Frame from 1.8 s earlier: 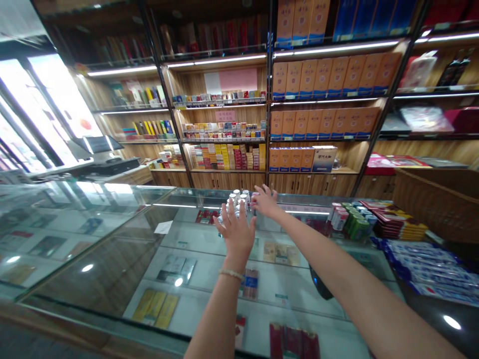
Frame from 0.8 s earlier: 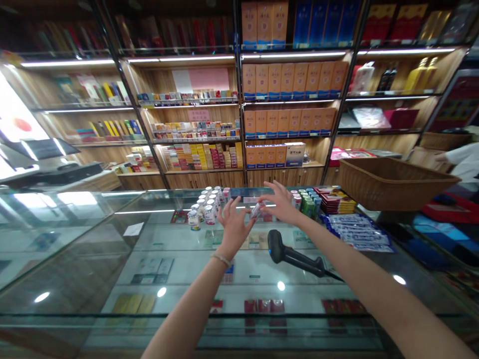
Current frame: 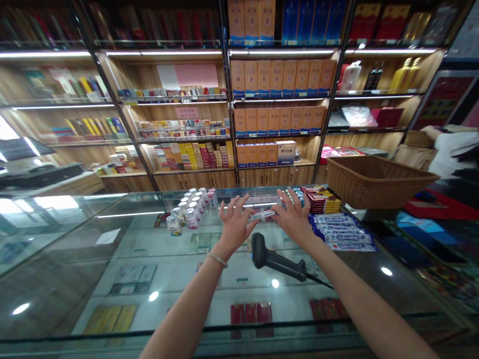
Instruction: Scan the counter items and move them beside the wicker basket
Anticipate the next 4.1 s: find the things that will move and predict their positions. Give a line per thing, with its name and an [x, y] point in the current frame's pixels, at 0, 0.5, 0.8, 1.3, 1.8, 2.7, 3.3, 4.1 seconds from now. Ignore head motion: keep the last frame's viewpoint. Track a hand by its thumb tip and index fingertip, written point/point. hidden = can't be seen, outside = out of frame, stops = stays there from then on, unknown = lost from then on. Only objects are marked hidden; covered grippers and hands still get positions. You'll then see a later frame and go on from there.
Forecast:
pink and white candy tube: [261, 215] [253, 215] [252, 215] [252, 214] [251, 214] [250, 214] [250, 214] [255, 213]
black barcode scanner: [273, 259] [273, 259] [270, 258] [285, 223] [275, 245] [276, 237] [265, 262] [272, 265]
left hand: [257, 220]/[253, 216] [247, 220]/[244, 216] [246, 219]/[243, 216] [244, 220]/[242, 216] [244, 220]/[242, 216] [244, 219]/[241, 216] [244, 219]/[241, 215] [248, 219]/[245, 215]
right hand: [275, 215]/[273, 209] [264, 270]/[268, 234] [263, 272]/[267, 252] [282, 237]/[276, 220] [277, 258]/[274, 242] [279, 248]/[278, 239] [264, 275]/[265, 256] [266, 215]/[265, 206]

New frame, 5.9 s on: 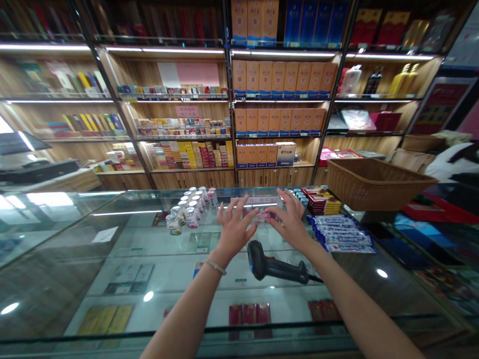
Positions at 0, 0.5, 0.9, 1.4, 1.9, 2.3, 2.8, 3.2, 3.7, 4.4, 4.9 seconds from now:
pink and white candy tube: [262, 215] [263, 217] [270, 211] [286, 211] [284, 208] stops
left hand: [255, 222]/[257, 212] [259, 221]/[257, 218] [267, 215]/[264, 214] [285, 213]/[282, 214] [283, 205]/[282, 204] [281, 207]/[281, 207] [278, 208]/[283, 199] [279, 208]/[283, 201] [278, 205]/[282, 200] [277, 208]/[284, 190] [280, 209]/[283, 188]
right hand: [268, 217]/[266, 213] [266, 219]/[266, 215] [275, 212]/[274, 208] [291, 211]/[290, 208] [289, 204]/[288, 201] [289, 206]/[287, 203] [290, 208]/[291, 200] [288, 209]/[287, 202] [289, 206]/[288, 201] [289, 208]/[289, 194] [288, 207]/[291, 189]

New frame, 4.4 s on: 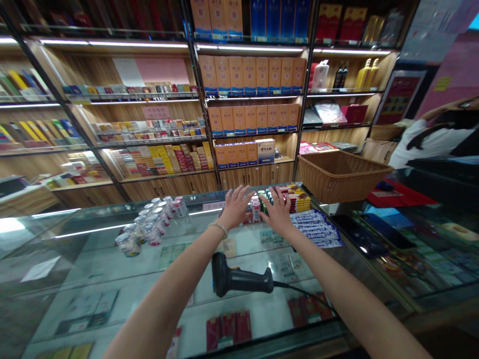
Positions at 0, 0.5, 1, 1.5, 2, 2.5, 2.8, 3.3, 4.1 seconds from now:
left hand: [249, 213]/[254, 194] [251, 215]/[252, 192] [233, 215]/[230, 191] [207, 231]/[201, 209] [192, 238]/[185, 219] [183, 237]/[177, 219] [176, 235]/[166, 218] [172, 236]/[161, 221] [172, 237]/[160, 223]
right hand: [261, 212]/[260, 197] [260, 211]/[261, 192] [247, 210]/[244, 191] [227, 229]/[228, 209] [225, 240]/[227, 220] [231, 237]/[228, 220] [213, 235]/[209, 218] [193, 226]/[189, 212] [182, 217]/[177, 205]

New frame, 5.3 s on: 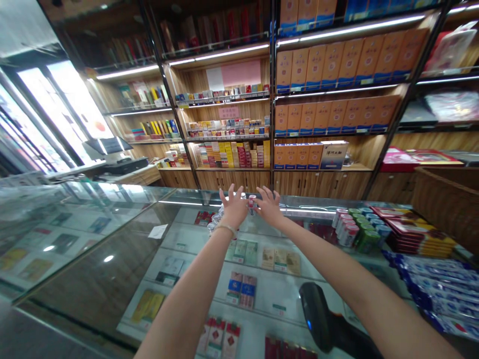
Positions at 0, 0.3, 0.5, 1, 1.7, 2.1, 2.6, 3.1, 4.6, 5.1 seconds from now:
pink and white candy tube: [252, 204] [252, 203] [253, 204] [281, 216] [322, 230] [322, 233] [320, 236] [320, 237] [304, 234] [306, 235]
black barcode scanner: [336, 329] [336, 329] [336, 329] [336, 329] [336, 329] [336, 329] [336, 329] [336, 329] [358, 282] [352, 305]
left hand: [247, 207]/[249, 204] [246, 206]/[249, 205] [249, 206]/[252, 205] [277, 215]/[276, 213] [311, 229]/[311, 223] [311, 239]/[308, 233] [304, 239]/[303, 233] [305, 237]/[302, 232] [293, 234]/[290, 230] [292, 234]/[290, 231]
right hand: [256, 207]/[252, 201] [255, 207]/[253, 204] [258, 208]/[255, 205] [284, 213]/[282, 212] [324, 228]/[319, 224] [333, 229]/[326, 222] [332, 236]/[327, 226] [333, 236]/[328, 228] [354, 298]/[341, 272] [351, 323]/[341, 291]

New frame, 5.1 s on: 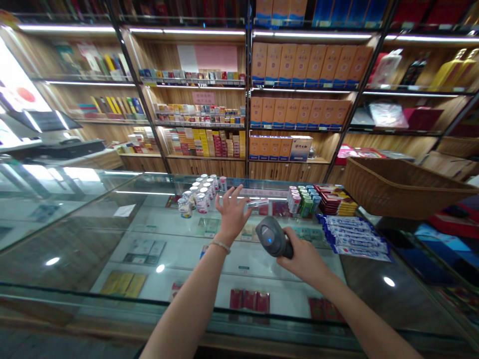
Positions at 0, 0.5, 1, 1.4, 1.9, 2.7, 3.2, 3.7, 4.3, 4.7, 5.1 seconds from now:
pink and white candy tube: [257, 203] [257, 203] [258, 203] [258, 203] [259, 202] [271, 206] [276, 209] [279, 208] [281, 209] [284, 207] [297, 200]
black barcode scanner: [278, 240] [279, 239] [277, 236] [270, 250] [275, 255] stops
left hand: [250, 206]/[249, 204] [251, 207]/[249, 204] [251, 207]/[249, 203] [252, 206]/[249, 203] [253, 206]/[250, 202] [268, 213]/[265, 205] [274, 214]/[268, 210] [271, 217]/[272, 210] [273, 215]/[274, 208] [277, 211]/[277, 210] [291, 200]/[290, 200]
right hand: [281, 258]/[278, 240] [281, 254]/[278, 234] [281, 248]/[280, 240] [274, 260]/[273, 247] [267, 260]/[271, 235] [281, 206]/[284, 204] [278, 209]/[285, 212] [289, 211]/[284, 198] [284, 212]/[286, 209] [286, 211]/[289, 208] [299, 198]/[301, 197]

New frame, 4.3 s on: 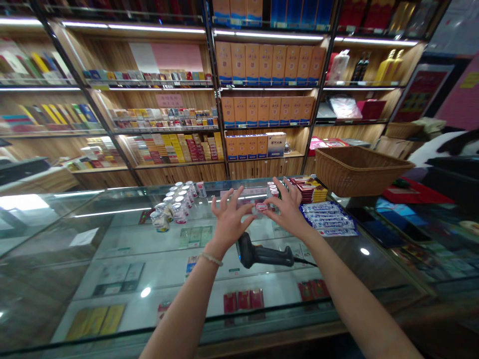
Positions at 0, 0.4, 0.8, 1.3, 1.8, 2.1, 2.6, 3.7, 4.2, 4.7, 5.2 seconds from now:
pink and white candy tube: [260, 207] [263, 206] [275, 197] [276, 200] [276, 201] [276, 202] [276, 201] [274, 199] [274, 201] [274, 201] hidden
left hand: [253, 215]/[254, 208] [257, 211]/[257, 210] [269, 198]/[268, 197] [272, 201]/[271, 201] [273, 200]/[271, 201] [269, 200]/[270, 195] [270, 200]/[272, 193] [271, 200]/[272, 193] [269, 203]/[273, 182] [265, 198]/[265, 177] [247, 202]/[244, 182]
right hand: [263, 210]/[265, 207] [265, 209]/[268, 206] [276, 195]/[278, 193] [277, 199]/[278, 197] [278, 200]/[278, 196] [279, 201]/[280, 191] [278, 203]/[278, 194] [279, 202]/[277, 194] [276, 202]/[278, 183] [274, 199]/[276, 181] [258, 206]/[259, 186]

